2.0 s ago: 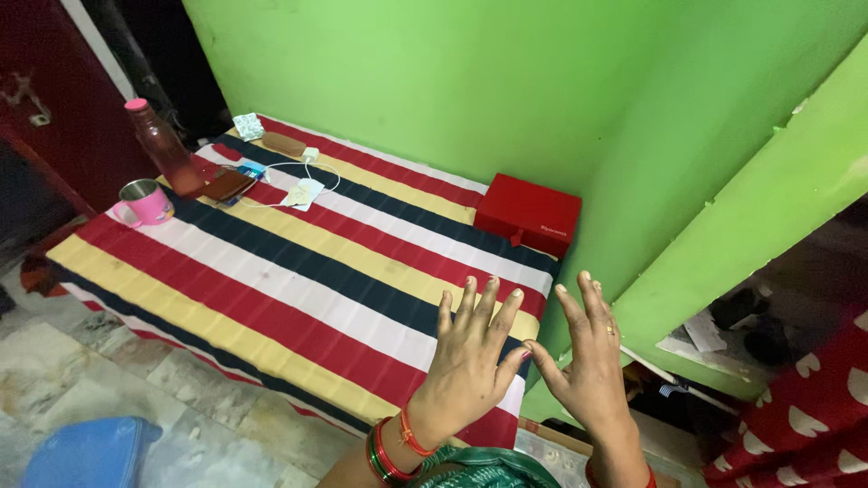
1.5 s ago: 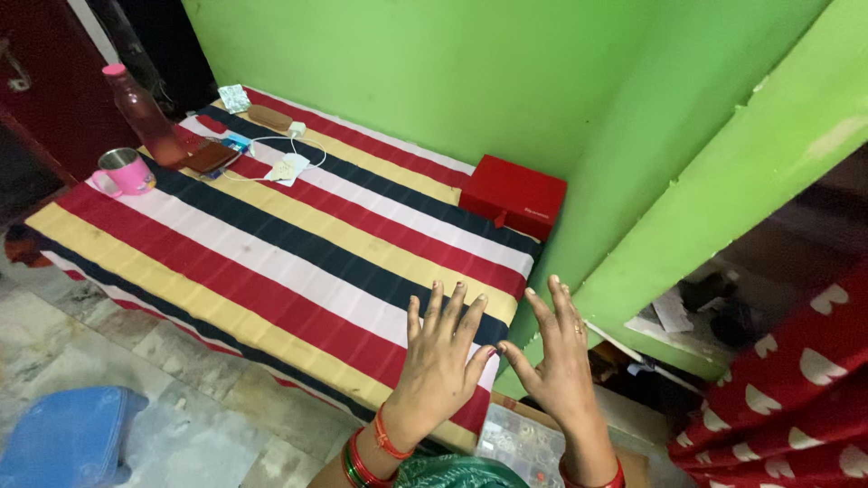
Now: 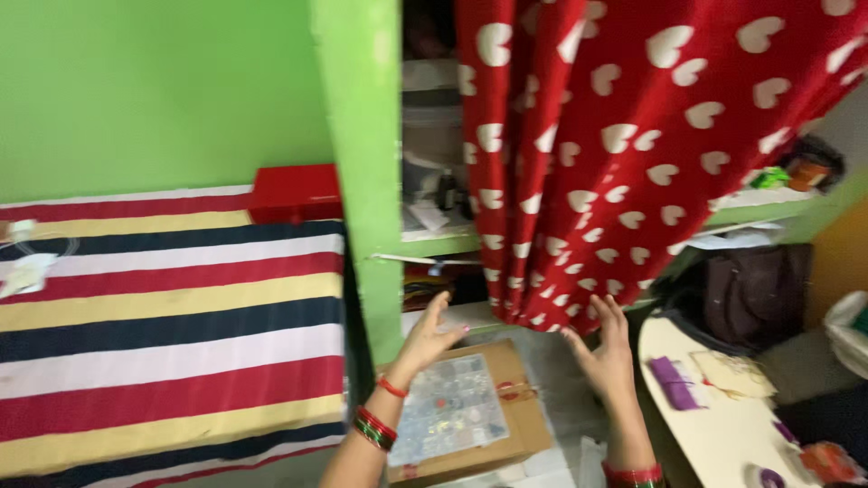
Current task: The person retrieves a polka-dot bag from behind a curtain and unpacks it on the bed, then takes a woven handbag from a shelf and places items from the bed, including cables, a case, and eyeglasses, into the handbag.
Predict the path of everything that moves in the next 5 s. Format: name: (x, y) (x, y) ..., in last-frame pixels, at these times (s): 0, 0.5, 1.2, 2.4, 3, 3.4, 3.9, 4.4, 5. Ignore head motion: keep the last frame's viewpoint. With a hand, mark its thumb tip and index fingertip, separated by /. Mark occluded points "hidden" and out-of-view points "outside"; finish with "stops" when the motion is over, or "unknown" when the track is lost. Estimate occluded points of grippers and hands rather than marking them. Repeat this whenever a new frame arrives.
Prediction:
red curtain with white hearts: (610, 136) (563, 136) (563, 161) (510, 173) (527, 172) (623, 157) (516, 171) stops
left hand: (465, 332)/(442, 293) (485, 288)/(467, 273) (373, 265)/(370, 254) (376, 283)/(348, 266) (515, 303)/(504, 276) (633, 302)/(621, 272) (723, 302)/(717, 267) (728, 267)/(724, 228) (722, 272)/(719, 233)
right hand: (566, 335)/(600, 300) (604, 284)/(635, 264) (772, 255)/(768, 255) (582, 272)/(586, 270) (611, 319)/(617, 315) (683, 308)/(687, 304) (726, 306)/(727, 306) (748, 295)/(746, 291) (753, 312)/(754, 310)

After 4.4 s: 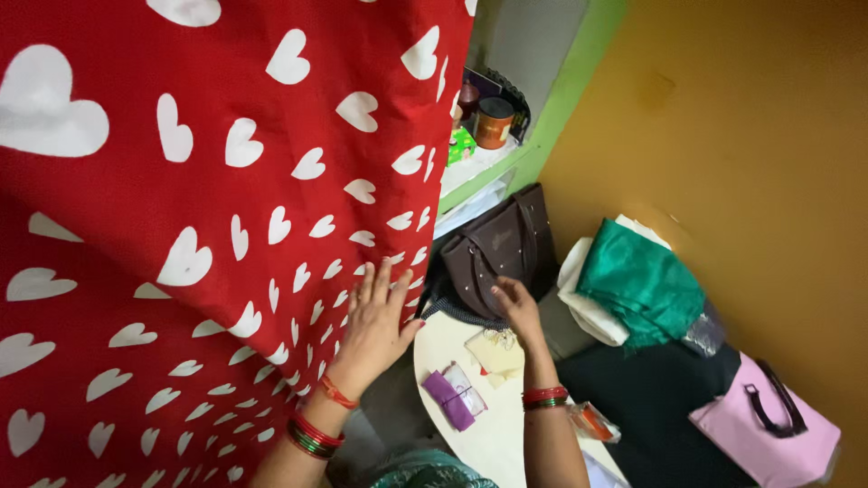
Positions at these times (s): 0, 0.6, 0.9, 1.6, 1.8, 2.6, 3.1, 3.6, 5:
black polka-dot bag: (438, 296) (438, 296) (438, 296) (438, 296) (438, 296) (469, 253) (471, 237) (446, 261) (512, 379)
dark brown handbag: (499, 255) (499, 255) (499, 255) (498, 236) (493, 235) (534, 248) (529, 246) (541, 230) (557, 278)
left hand: (421, 322)/(406, 270) (421, 326)/(407, 274) (439, 310)/(432, 260) (449, 255)/(443, 229) (450, 271)/(445, 255) (456, 273)/(435, 272) (451, 240)/(444, 226) (394, 238)/(393, 225) (470, 376)/(473, 327)
right hand: (496, 292)/(499, 281) (505, 308)/(511, 299) (478, 283)/(481, 279) (462, 230)/(498, 224) (458, 228)/(492, 218) (513, 268)/(529, 270) (523, 266)/(536, 267) (502, 283)/(515, 272) (546, 395)/(544, 371)

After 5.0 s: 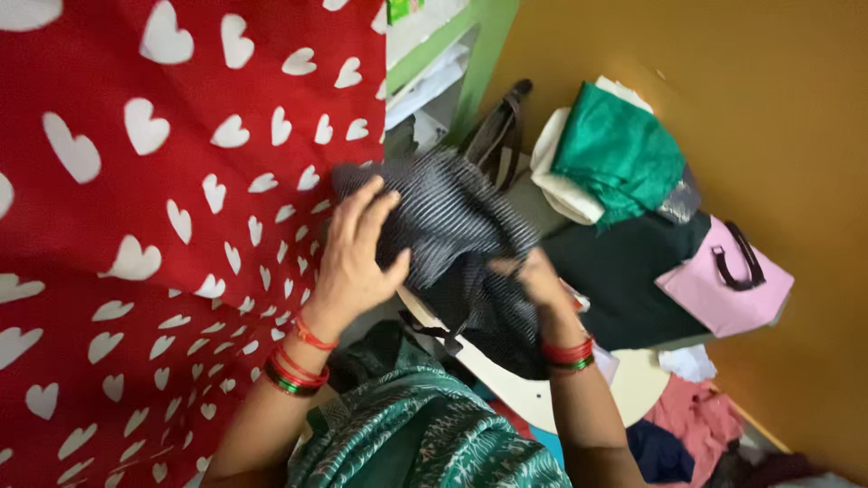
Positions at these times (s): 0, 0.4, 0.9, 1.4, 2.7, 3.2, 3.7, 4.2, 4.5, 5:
black polka-dot bag: (454, 251) (403, 355) (383, 293) (389, 302) (457, 260) (450, 279) (443, 261) (462, 233) (434, 230) (388, 259)
purple and white pouch bundle: (424, 270) (424, 270) (424, 270) (453, 270) hidden hidden hidden hidden hidden hidden
left hand: (398, 249)/(393, 192) (399, 323)/(425, 303) (374, 300)/(378, 264) (345, 327)/(360, 288) (460, 243)/(451, 252) (459, 254)/(455, 250) (414, 190)/(396, 181) (375, 265)/(357, 264) (406, 279)/(427, 287) (395, 291)/(385, 318)
right hand: (494, 264)/(493, 241) (404, 370)/(408, 325) (389, 315)/(388, 288) (449, 282)/(451, 276) (482, 270)/(490, 251) (483, 206)/(493, 185) (480, 288)/(476, 271) (500, 237)/(494, 219) (458, 268)/(455, 245) (427, 231)/(435, 223)

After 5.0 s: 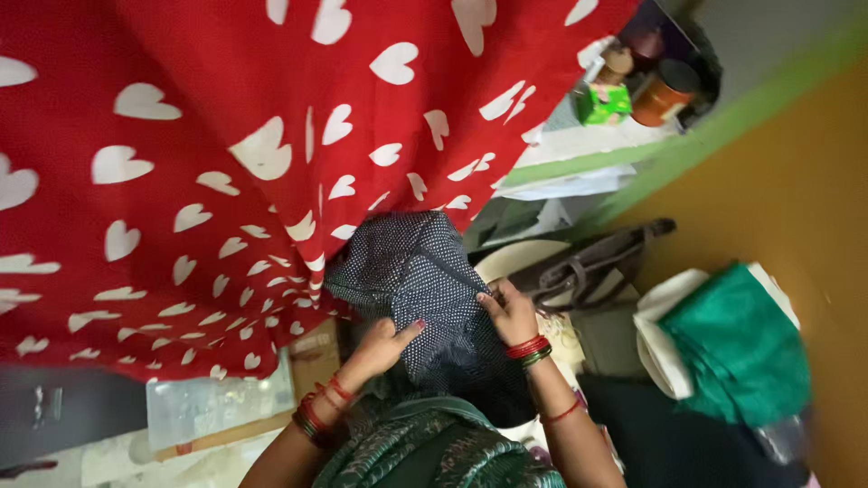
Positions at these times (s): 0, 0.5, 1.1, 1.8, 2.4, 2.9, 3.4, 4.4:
black polka-dot bag: (427, 298) (404, 325) (238, 404) outside outside outside outside outside
left hand: (415, 330)/(391, 348) (436, 360)/(432, 357) (306, 418)/(306, 396) outside outside outside outside outside
right hand: (478, 295)/(489, 292) (453, 341)/(464, 329) (324, 371)/(313, 360) outside outside outside outside outside

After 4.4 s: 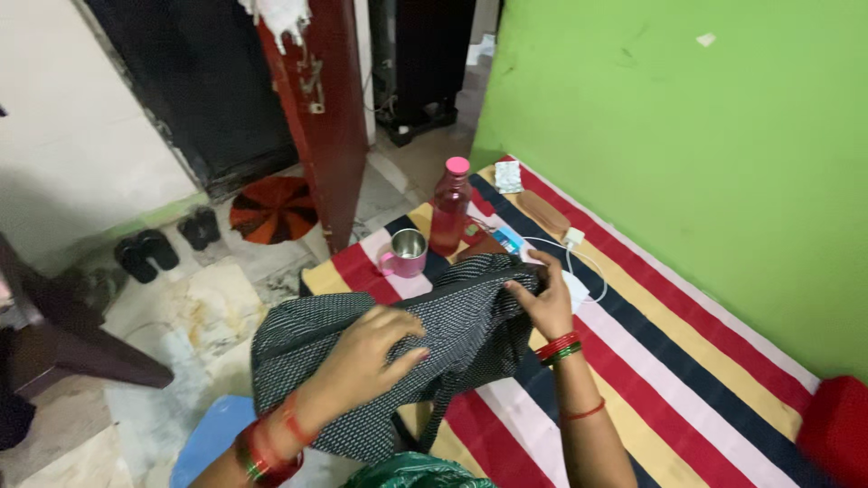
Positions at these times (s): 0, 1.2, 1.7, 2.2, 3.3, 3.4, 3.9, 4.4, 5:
black polka-dot bag: (407, 346) (412, 355) (414, 355) (402, 360) (398, 355) (397, 352) (415, 339) (431, 323) (418, 329)
left hand: (423, 355)/(420, 332) (489, 276)/(489, 269) (478, 286)/(476, 284) (394, 312)/(393, 307) (251, 363)/(254, 354) (240, 363)/(243, 353) (308, 334)/(304, 313) (402, 293)/(398, 286) (409, 291)/(411, 268)
right hand: (506, 285)/(532, 252) (509, 285)/(511, 276) (521, 276)/(522, 270) (519, 274)/(520, 269) (523, 270)/(525, 266) (527, 266)/(528, 263) (544, 253)/(548, 251) (503, 293)/(508, 259) (463, 335)/(457, 291)

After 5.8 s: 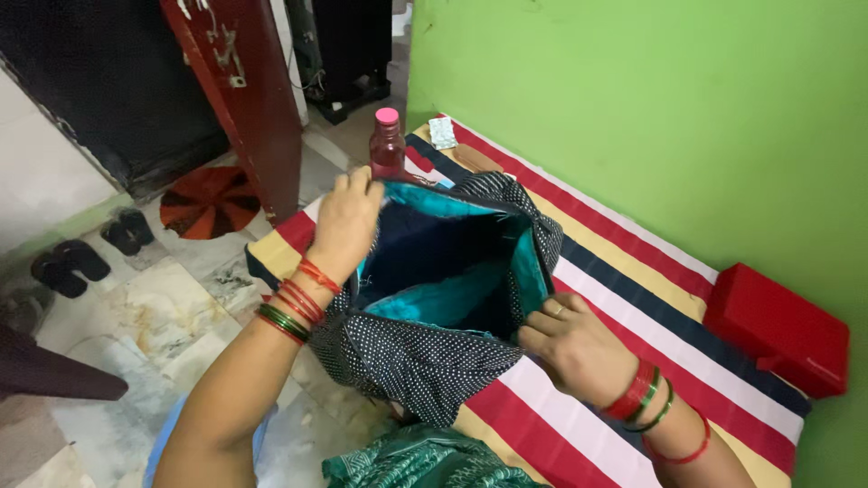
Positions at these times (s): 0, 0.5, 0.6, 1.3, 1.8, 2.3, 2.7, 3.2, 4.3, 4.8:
black polka-dot bag: (437, 298) (446, 305) (443, 321) (446, 316) (488, 291) (484, 301) (473, 315) (469, 337) (487, 316) (490, 311)
left hand: (370, 205)/(374, 190) (380, 228)/(382, 223) (386, 251)/(387, 246) (403, 265)/(413, 243) (466, 319)/(446, 300) (428, 268)/(432, 262) (451, 309)/(440, 297) (439, 283)/(434, 251) (460, 298)/(457, 264) (460, 305)/(463, 266)
right hand: (535, 351)/(528, 347) (567, 308)/(560, 303) (550, 317)/(540, 314) (501, 323)/(494, 317) (580, 222)/(569, 222) (558, 237)/(547, 222) (516, 221)/(513, 207) (492, 303)/(487, 282) (474, 389)/(471, 318) (486, 381)/(489, 323)

